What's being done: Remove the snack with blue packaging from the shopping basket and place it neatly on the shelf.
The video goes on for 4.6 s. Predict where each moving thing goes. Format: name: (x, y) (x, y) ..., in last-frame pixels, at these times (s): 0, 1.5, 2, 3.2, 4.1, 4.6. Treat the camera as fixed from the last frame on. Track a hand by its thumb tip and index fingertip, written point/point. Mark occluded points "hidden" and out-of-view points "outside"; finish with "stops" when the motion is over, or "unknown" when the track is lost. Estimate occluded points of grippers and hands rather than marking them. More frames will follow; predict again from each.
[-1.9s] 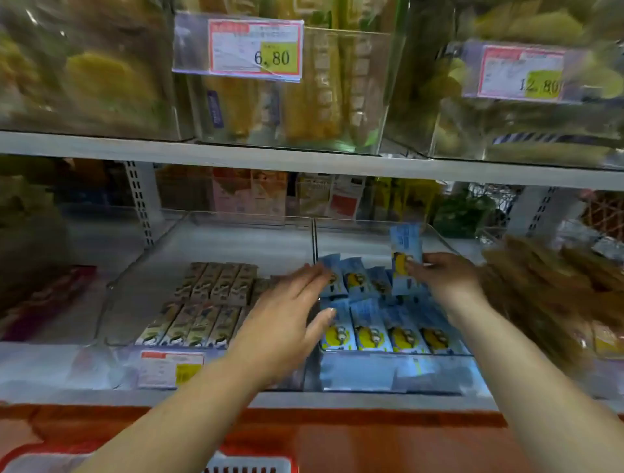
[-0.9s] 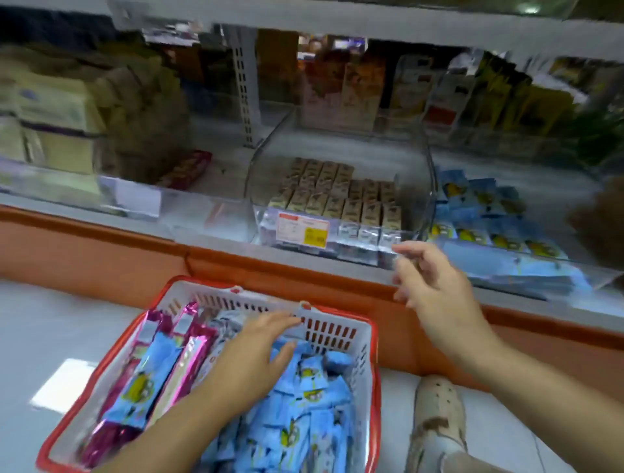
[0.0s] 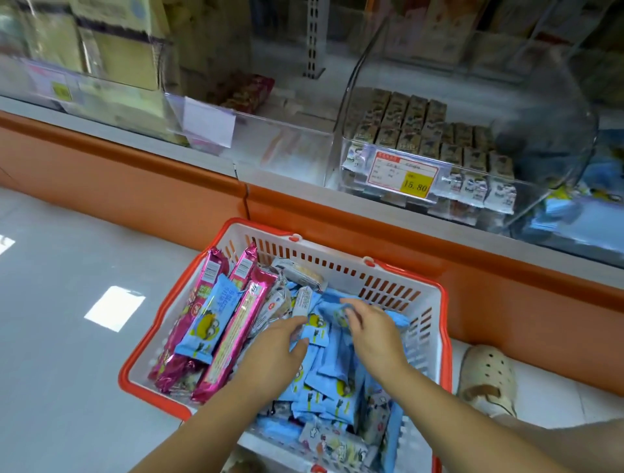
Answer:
blue Minion snack packet: (336, 314) outside hidden hidden hidden outside
blue Minion snack packet: (334, 353) hidden hidden (354, 317) outside (587, 176)
left hand: (307, 333)/(306, 307) outside (614, 144)/outside (335, 316)/(335, 311) (594, 173)/(599, 99) (543, 198)/(574, 132)
right hand: (349, 307)/(339, 300) outside outside (360, 338)/(360, 326) outside outside

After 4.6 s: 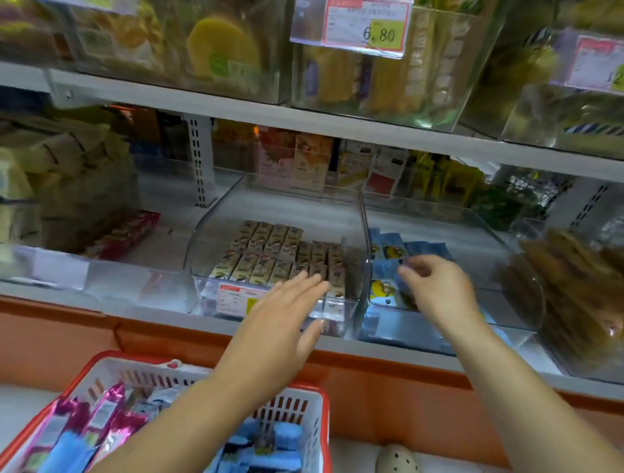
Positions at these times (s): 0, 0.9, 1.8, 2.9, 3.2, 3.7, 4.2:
blue Minion snack packet: (66, 458) outside (230, 418) (409, 291) stops
left hand: (329, 318)/(335, 270) outside/(32, 459) (228, 441)/(233, 415) (312, 349)/(321, 309) outside/(146, 453) outside outside
right hand: (400, 264)/(405, 258) outside (238, 404)/(233, 401) (423, 263)/(422, 255) (265, 435)/(262, 422) outside outside

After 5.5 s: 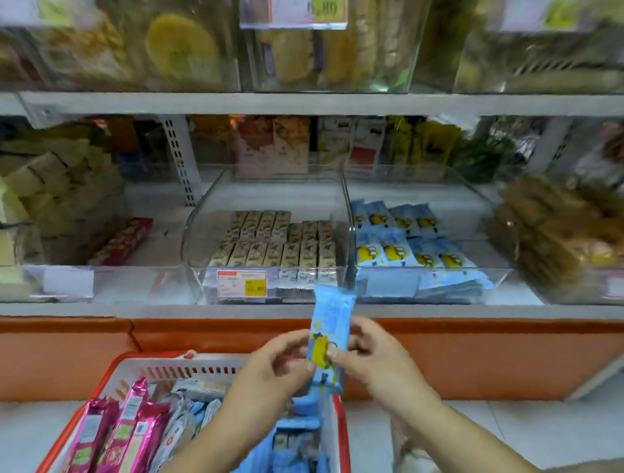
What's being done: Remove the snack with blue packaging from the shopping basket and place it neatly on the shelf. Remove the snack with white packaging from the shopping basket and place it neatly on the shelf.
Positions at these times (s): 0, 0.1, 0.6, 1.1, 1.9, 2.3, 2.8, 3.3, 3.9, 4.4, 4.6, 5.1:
blue Minion snack packet: (329, 339) (388, 252) (438, 241) (431, 244) stops
blue Minion snack packet: hidden hidden hidden hidden (254, 452) (242, 458) (285, 425) (406, 264) (461, 243) (466, 246) stops
left hand: (314, 352)/(321, 325) (339, 295)/(345, 268) (365, 240)/(358, 202) (301, 336)/(305, 308) outside/(219, 457) outside/(222, 425) (254, 425)/(260, 412) (355, 260)/(362, 226) (371, 231)/(368, 198) (288, 321)/(291, 295) (200, 422)/(210, 398) (178, 465)/(181, 422)
right hand: (335, 342)/(337, 314) (384, 271)/(389, 248) (439, 248)/(441, 244) (434, 216)/(428, 213) outside/(249, 436) (251, 443)/(248, 433) (312, 404)/(307, 399) (423, 265)/(421, 253) (474, 242)/(471, 236) (374, 306)/(364, 291) (287, 405)/(280, 395) (203, 424)/(219, 395)

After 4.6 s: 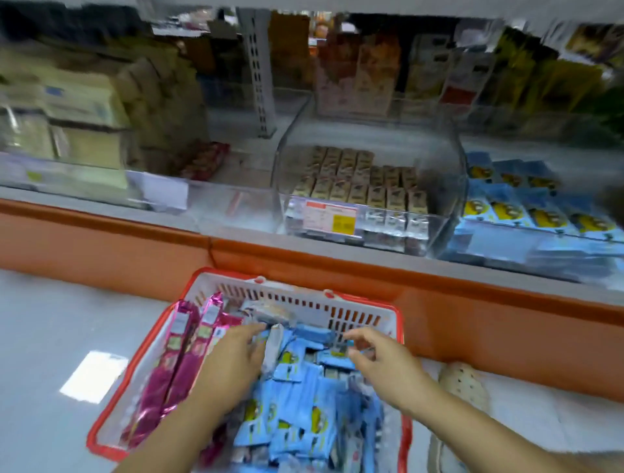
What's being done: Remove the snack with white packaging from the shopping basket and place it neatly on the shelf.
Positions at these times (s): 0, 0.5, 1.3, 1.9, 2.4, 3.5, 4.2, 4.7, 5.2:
small white snack bar: (273, 348) (263, 350) (276, 337) (292, 265) (388, 143) (370, 169) stops
small white snack bar: hidden hidden hidden hidden hidden (225, 355) (231, 376) (302, 273) (400, 148)
left hand: (261, 348)/(270, 329) (238, 379)/(240, 344) (271, 330)/(269, 322) (295, 250)/(301, 244) (284, 190)/(263, 143) (215, 375)/(221, 341) (227, 399)/(224, 360) (285, 309)/(285, 274) (299, 197)/(269, 135)
right hand: (345, 350)/(338, 339) (258, 350)/(272, 328) (266, 363)/(276, 322) (288, 295)/(291, 244) (380, 145)/(385, 145) (256, 344)/(256, 325) (233, 353)/(252, 349) (314, 267)/(309, 234) (400, 134)/(399, 124)

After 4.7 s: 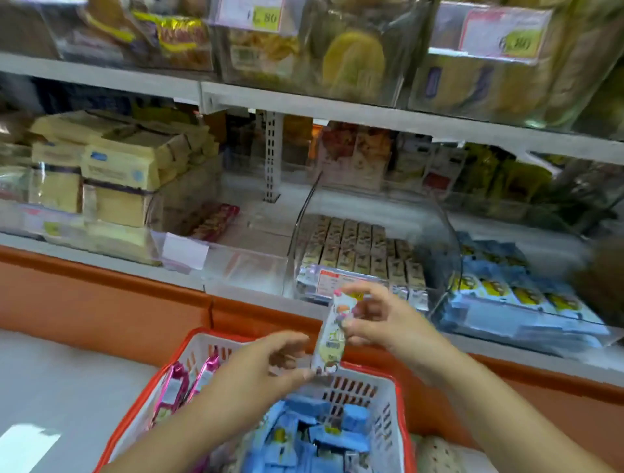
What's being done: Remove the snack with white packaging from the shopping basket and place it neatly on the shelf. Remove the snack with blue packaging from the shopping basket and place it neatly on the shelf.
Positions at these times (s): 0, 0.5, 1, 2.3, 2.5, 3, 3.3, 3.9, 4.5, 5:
small white snack bar: (332, 334) (409, 220) (401, 236) stops
small white snack bar: hidden hidden hidden (259, 427) (286, 411) (340, 413) (364, 381) (421, 223) (414, 238) (414, 238)
left hand: (313, 370)/(311, 334) (325, 260)/(302, 204) (316, 268)/(302, 214) (244, 453)/(236, 400) (273, 425)/(273, 396) (329, 420)/(333, 399) (352, 390)/(357, 369) (327, 254)/(307, 202) (301, 268)/(292, 228) outside/(260, 431)
right hand: (342, 328)/(337, 296) (409, 208)/(406, 199) (402, 227)/(405, 224) (270, 426)/(275, 414) (300, 400)/(298, 394) (345, 368)/(351, 381) (372, 357)/(364, 336) (416, 207)/(409, 196) (394, 193)/(386, 186) (324, 442)/(320, 429)

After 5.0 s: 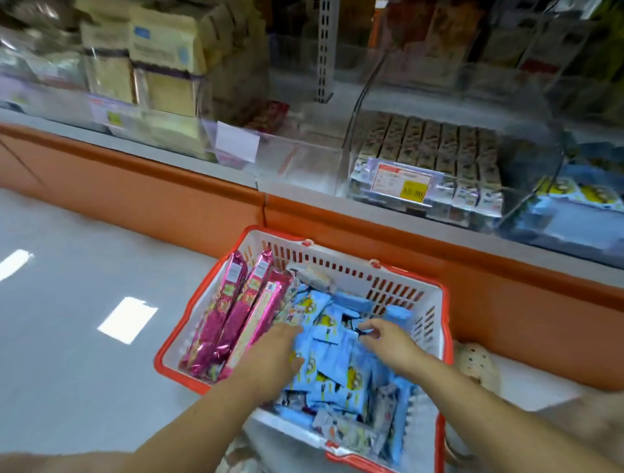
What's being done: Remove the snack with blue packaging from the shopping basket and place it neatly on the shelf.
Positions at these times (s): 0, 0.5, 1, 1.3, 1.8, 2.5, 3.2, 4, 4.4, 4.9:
blue Minion snack packet: (330, 323) (331, 322) (355, 321) (399, 290) outside (532, 148) (575, 149) (575, 149) (575, 149) hidden
blue Minion snack packet: (337, 357) (337, 357) (337, 357) (337, 357) (337, 357) (337, 357) (337, 357) (346, 342) (387, 331) outside
left hand: (304, 354)/(304, 320) (306, 357)/(303, 325) (347, 316)/(349, 311) (401, 297)/(410, 290) (595, 169)/(596, 113) (565, 160)/(573, 111) (325, 357)/(328, 332) (323, 341)/(307, 316) (353, 313)/(357, 308) (572, 148)/(577, 103)
right hand: (362, 336)/(359, 327) (330, 329)/(336, 334) (359, 338)/(360, 328) (411, 308)/(413, 294) outside (569, 129)/(569, 132) (380, 352)/(376, 340) (364, 338)/(359, 334) (407, 332)/(403, 312) outside

